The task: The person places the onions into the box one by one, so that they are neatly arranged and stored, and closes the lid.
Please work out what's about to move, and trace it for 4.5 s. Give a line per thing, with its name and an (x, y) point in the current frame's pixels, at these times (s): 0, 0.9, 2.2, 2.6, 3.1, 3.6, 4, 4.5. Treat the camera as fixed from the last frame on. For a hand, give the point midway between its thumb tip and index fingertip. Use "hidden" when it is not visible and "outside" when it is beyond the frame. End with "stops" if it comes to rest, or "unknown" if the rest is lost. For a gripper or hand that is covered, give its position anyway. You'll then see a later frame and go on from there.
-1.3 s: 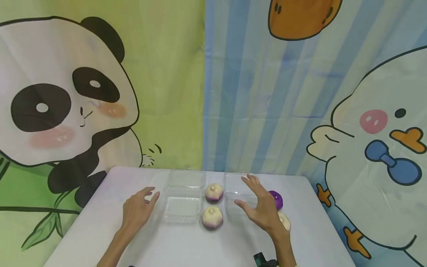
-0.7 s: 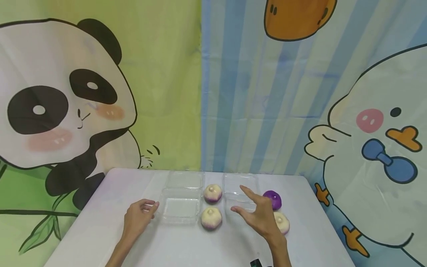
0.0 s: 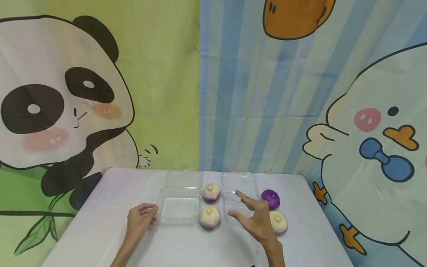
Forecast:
right hand: (231, 204) (227, 211) (214, 219) (213, 221) (211, 223) (212, 225) stops

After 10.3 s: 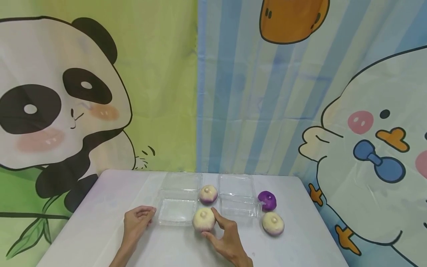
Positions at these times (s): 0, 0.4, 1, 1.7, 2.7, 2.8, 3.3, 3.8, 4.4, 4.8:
white and purple onion: (204, 220) (202, 219) (199, 216) (197, 214) (192, 212) (191, 211) (189, 211) (187, 210) stops
right hand: (205, 222) (204, 220) (201, 218) (198, 216) (194, 214) (193, 213) (191, 213) (190, 211) stops

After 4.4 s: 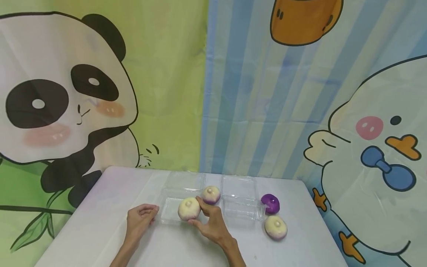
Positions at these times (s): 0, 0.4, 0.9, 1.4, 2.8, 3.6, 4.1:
white and purple onion: (189, 209) (188, 208) (186, 208) (185, 206) (181, 204) (180, 205) (177, 206)
right hand: (191, 210) (190, 210) (187, 209) (186, 207) (182, 205) (180, 206) (177, 206)

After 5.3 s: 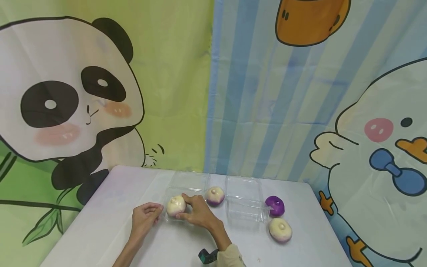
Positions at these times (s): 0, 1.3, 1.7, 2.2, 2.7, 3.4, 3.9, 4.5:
right hand: (177, 206) (172, 209) (173, 211) (175, 212) (180, 206) (191, 197) (203, 192) (210, 193)

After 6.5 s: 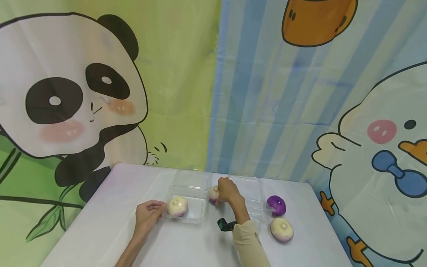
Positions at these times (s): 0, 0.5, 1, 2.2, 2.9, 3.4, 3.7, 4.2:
right hand: (216, 198) (218, 197) (217, 193) (215, 194) (214, 196) (212, 198) (211, 198) (207, 201)

